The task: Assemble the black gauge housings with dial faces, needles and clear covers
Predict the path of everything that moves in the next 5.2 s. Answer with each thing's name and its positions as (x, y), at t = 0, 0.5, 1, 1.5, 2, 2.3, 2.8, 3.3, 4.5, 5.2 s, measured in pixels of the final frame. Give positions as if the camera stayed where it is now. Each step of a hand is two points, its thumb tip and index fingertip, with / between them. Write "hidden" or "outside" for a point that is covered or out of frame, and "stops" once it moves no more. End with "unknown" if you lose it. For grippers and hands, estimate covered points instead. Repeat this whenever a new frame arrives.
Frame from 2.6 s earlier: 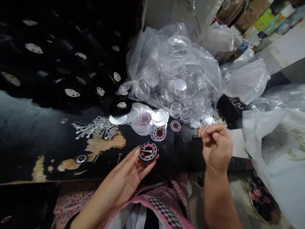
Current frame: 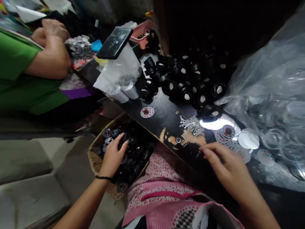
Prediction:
black gauge housing: hidden hidden (196, 108) (192, 106) (206, 152) (211, 157) (217, 146) (218, 144) (218, 156) (182, 137)
black gauge housing: (213, 114) (213, 114) (213, 114) (213, 117) (200, 110) stops
printed dial face: (238, 152) (238, 152) (238, 152) (239, 152) (239, 152) (241, 152) (235, 148) (231, 150) (217, 157) (182, 137)
left hand: (129, 143)/(126, 137) (204, 113)/(201, 102) (202, 112)/(198, 108) (201, 108)/(195, 102) (203, 150)/(206, 143) (209, 150)/(214, 147) (212, 135)/(220, 137) (214, 140)/(216, 134) (222, 159)/(223, 147) (184, 136)/(187, 132)
right hand: (206, 150)/(203, 153) (208, 151)/(205, 158) (212, 153)/(208, 158) (209, 126)/(217, 113) (235, 157)/(242, 146) (247, 153)/(246, 153) (240, 149)/(232, 147) (239, 149)/(233, 141) (223, 153)/(227, 150) (199, 135)/(199, 136)

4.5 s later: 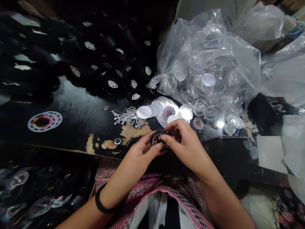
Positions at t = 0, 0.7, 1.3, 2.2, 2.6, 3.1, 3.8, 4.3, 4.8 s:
black gauge housing: (160, 141) (113, 138) (126, 129) (124, 133) (121, 133) (126, 130) (120, 136) (121, 136) (131, 136)
printed dial face: (160, 142) (111, 138) (125, 128) (122, 133) (119, 133) (125, 130) (118, 136) (119, 136) (130, 136)
white gauge needle: hidden hidden hidden hidden (151, 124) hidden hidden hidden (149, 134)
left hand: (163, 143)/(165, 131) (115, 136)/(120, 129) (128, 129)/(131, 125) (123, 132)/(127, 126) (120, 132)/(124, 127) (124, 130)/(129, 123) (117, 135)/(124, 129) (118, 136)/(125, 129) (128, 134)/(134, 127)
right hand: (163, 136)/(166, 133) (140, 126)/(142, 127) (164, 129)/(163, 129) (156, 121)/(158, 121) (155, 124)/(156, 125) (146, 125)/(149, 127) (150, 128)/(151, 130) (147, 129)/(150, 130) (151, 135)/(154, 137)

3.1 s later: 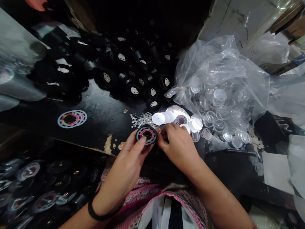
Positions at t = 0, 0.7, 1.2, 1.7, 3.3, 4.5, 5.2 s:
black gauge housing: (146, 135) (139, 140) (140, 140) (150, 141) (164, 147) (184, 152) (184, 148)
printed dial face: (146, 135) (139, 140) (140, 140) (150, 141) (164, 149) (184, 152) (184, 148)
thin metal pressing tool: (237, 151) (237, 151) (237, 151) (237, 151) (237, 151) hidden (247, 152)
white gauge needle: hidden hidden hidden (164, 140) (167, 150) hidden (184, 148)
left hand: (145, 135)/(148, 128) (137, 139)/(142, 133) (138, 140)/(143, 133) (149, 140)/(152, 132) (166, 148)/(163, 139) (183, 148)/(187, 148) (180, 143)/(182, 139)
right hand: (160, 132)/(162, 133) (164, 135)/(163, 136) (160, 135)/(162, 136) (166, 142)/(168, 144) (180, 157)/(190, 168) unknown

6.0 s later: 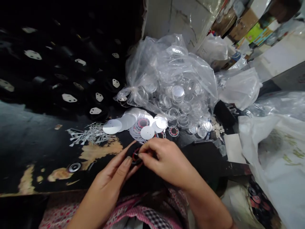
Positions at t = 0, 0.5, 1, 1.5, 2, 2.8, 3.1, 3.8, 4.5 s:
black gauge housing: (135, 154) (139, 152) (137, 156) (36, 228) hidden hidden hidden hidden hidden
black gauge housing: (95, 111) (95, 111) (95, 111) (95, 111) (95, 111) (112, 160) (112, 148) (120, 152) (115, 163)
printed dial face: hidden hidden hidden hidden hidden hidden (135, 146) (120, 154) (113, 167)
clear round cover: hidden (164, 123) (137, 155) (36, 226) hidden hidden hidden hidden hidden
left hand: (133, 155)/(134, 145) (133, 152)/(138, 149) (138, 154)/(141, 142) (41, 226)/(48, 202) (32, 142)/(39, 123) (112, 161)/(116, 147) (97, 146)/(114, 138) (107, 152)/(117, 142) (111, 167)/(116, 152)
right hand: (146, 146)/(146, 147) (165, 127)/(162, 124) (141, 141)/(140, 145) (130, 150)/(129, 154) (116, 161)/(117, 170) (140, 139)/(145, 128) (139, 144)/(137, 145) (130, 149)/(122, 144) (120, 157)/(119, 153)

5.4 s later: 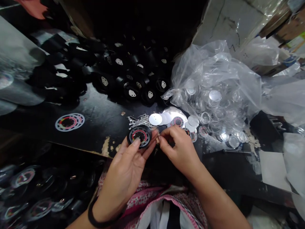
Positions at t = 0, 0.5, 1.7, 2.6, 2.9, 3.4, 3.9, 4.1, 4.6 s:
black gauge housing: (140, 137) (161, 140) (173, 147) (179, 149) (180, 150) (183, 145) (177, 144) (179, 144) (179, 149)
printed dial face: (140, 137) (160, 140) (173, 147) (179, 149) (179, 150) (182, 145) (177, 144) (179, 147) (178, 149)
thin metal pressing tool: (232, 151) (232, 151) (236, 151) (223, 149) (215, 148) (238, 144) (267, 152) stops
white gauge needle: (159, 135) (163, 144) (173, 148) (177, 148) (179, 149) (182, 145) (180, 146) (180, 147) (178, 148)
left hand: (139, 137)/(143, 132) (162, 142)/(160, 132) (170, 142)/(172, 143) (179, 148)/(180, 146) (177, 147)/(180, 146) (178, 142)/(180, 139) (178, 143)/(176, 140) (180, 143)/(177, 137) (181, 145)/(180, 142)
right hand: (159, 137)/(160, 140) (166, 144)/(166, 148) (248, 145)/(243, 141) unknown

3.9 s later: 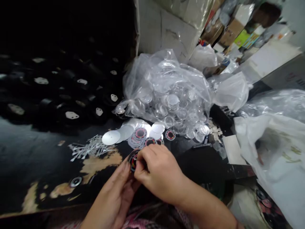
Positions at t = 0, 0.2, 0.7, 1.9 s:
black gauge housing: (135, 160) (137, 160) (136, 165) (64, 224)
clear round cover: hidden hidden (171, 123) (64, 221)
left hand: (134, 160)/(136, 156) (135, 160)/(137, 152) (137, 161)/(140, 156) outside/(65, 203)
right hand: (140, 161)/(141, 163) (149, 146)/(149, 148) (170, 126)/(170, 117) (116, 180)/(119, 181)

